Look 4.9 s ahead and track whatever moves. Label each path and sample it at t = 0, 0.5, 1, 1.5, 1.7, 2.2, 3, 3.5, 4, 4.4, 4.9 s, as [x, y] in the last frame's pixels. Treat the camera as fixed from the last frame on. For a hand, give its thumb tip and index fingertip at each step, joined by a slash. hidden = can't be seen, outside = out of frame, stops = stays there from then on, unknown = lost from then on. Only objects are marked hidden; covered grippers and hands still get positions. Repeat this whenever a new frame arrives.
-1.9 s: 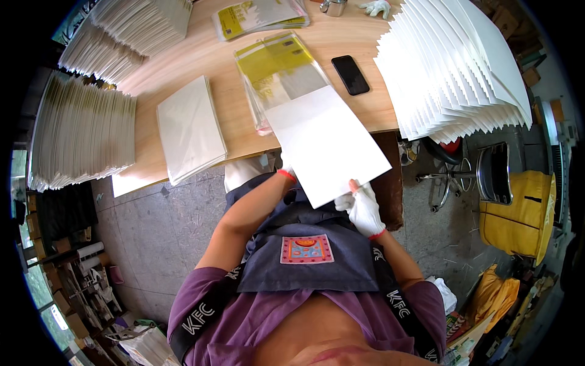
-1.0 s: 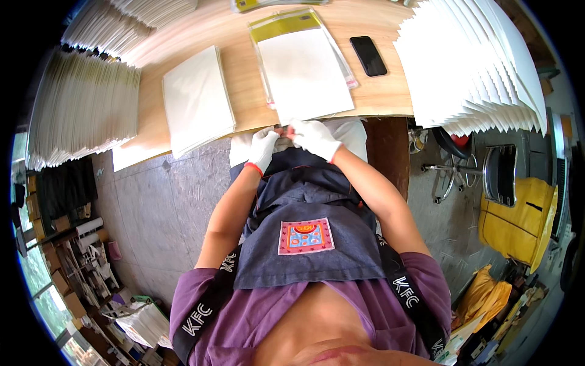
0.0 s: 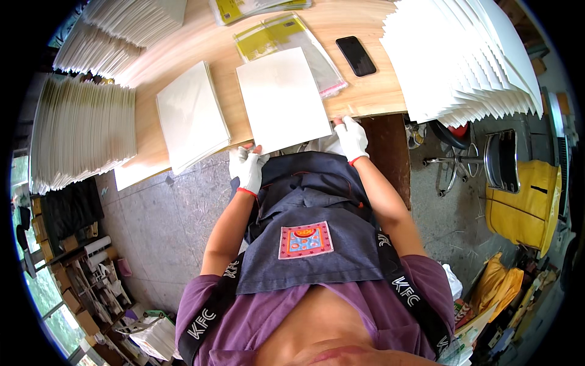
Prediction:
white paper sheet: [282, 99] [187, 106] [192, 114] stops
clear plastic sleeve: [282, 99] [187, 106] [192, 114] stops
white paper sheet: [510, 44] [510, 44] [510, 44] [506, 34] [518, 49] [521, 61] [340, 122] [333, 122] [300, 86] [296, 82] [293, 87]
clear plastic sleeve: [311, 57] [311, 57] [311, 57] [311, 57] [311, 57] [311, 57] [289, 65] [294, 72] [300, 88] [295, 84] [291, 89]
left hand: [254, 148]/[251, 145] [173, 157]/[169, 149] [180, 159]/[166, 152] [234, 119]/[227, 104] [253, 120]/[250, 104] [284, 101]/[281, 91] [267, 96]/[275, 90] [287, 101]/[270, 91] [304, 138]/[307, 134] [273, 144]/[278, 141] [272, 145]/[275, 148]
right hand: [334, 122]/[340, 126] [237, 123]/[241, 128] [362, 141]/[377, 137] [514, 64]/[518, 54] [528, 93]/[534, 85] [539, 126]/[535, 116] [382, 153]/[379, 149] [372, 163]/[367, 158] [331, 137]/[325, 130] [289, 142]/[288, 138] [395, 139]/[393, 139]

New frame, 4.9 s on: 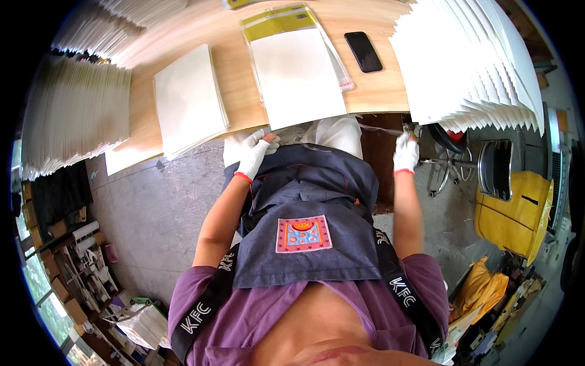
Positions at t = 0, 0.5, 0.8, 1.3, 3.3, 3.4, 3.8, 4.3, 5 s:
white paper sheet: [296, 77] [296, 77] [287, 87] [194, 89] [189, 99] stops
clear plastic sleeve: [296, 79] [297, 77] [287, 87] [193, 89] [189, 99] stops
white paper sheet: [515, 53] [515, 53] [515, 53] [515, 53] [390, 104] [357, 131] [345, 122] [337, 121] [291, 72]
clear plastic sleeve: hidden hidden [324, 56] [324, 56] [281, 48] [288, 49] [296, 56] [301, 63] [291, 74]
left hand: [269, 135]/[273, 137] [271, 137]/[275, 132] [256, 134]/[252, 131] [166, 144]/[164, 135] [271, 91]/[271, 84] [271, 89]/[272, 83] [273, 89]/[284, 82] [287, 96]/[262, 83] [298, 132]/[306, 131]
right hand: [393, 137]/[391, 137] [339, 124]/[345, 119] [337, 117]/[343, 122] [244, 115]/[245, 118] [453, 154]/[444, 136] [434, 152]/[425, 138] [381, 153]/[378, 151] [372, 160]/[367, 155] [312, 130]/[303, 123]

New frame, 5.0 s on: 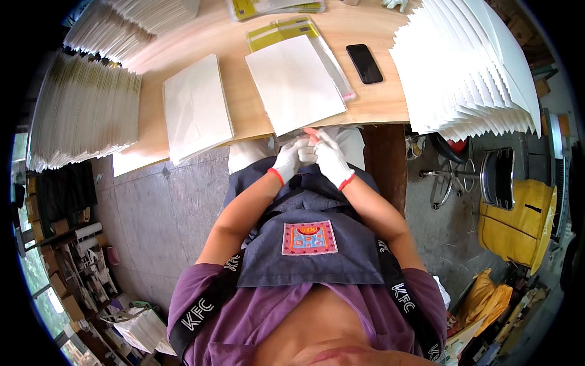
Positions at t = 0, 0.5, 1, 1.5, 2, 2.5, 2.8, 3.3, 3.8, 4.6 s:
white paper sheet: [294, 83] [293, 85] [292, 95] [287, 100] [277, 101] [198, 100] stops
clear plastic sleeve: [294, 85] [293, 87] [292, 95] [287, 100] [277, 101] [198, 100] stops
white paper sheet: [509, 57] [509, 57] [509, 57] [509, 57] [509, 57] [509, 57] [509, 57] [504, 51] [517, 85] [345, 149]
left hand: [301, 142]/[309, 141] [271, 142]/[277, 142] [268, 153]/[269, 150] [265, 148]/[262, 145] [242, 138]/[242, 130] [179, 149]/[177, 146] [175, 148]/[162, 141] [234, 116]/[231, 98] [283, 116]/[280, 103] [277, 102]/[278, 98]
right hand: [314, 140]/[305, 133] [286, 146]/[286, 142] [383, 171]/[388, 173] [375, 167]/[377, 159] [314, 137]/[314, 136] [236, 131]/[248, 130] [391, 102]/[389, 95] [516, 69]/[522, 58] [534, 156]/[513, 152] [400, 166]/[390, 153]

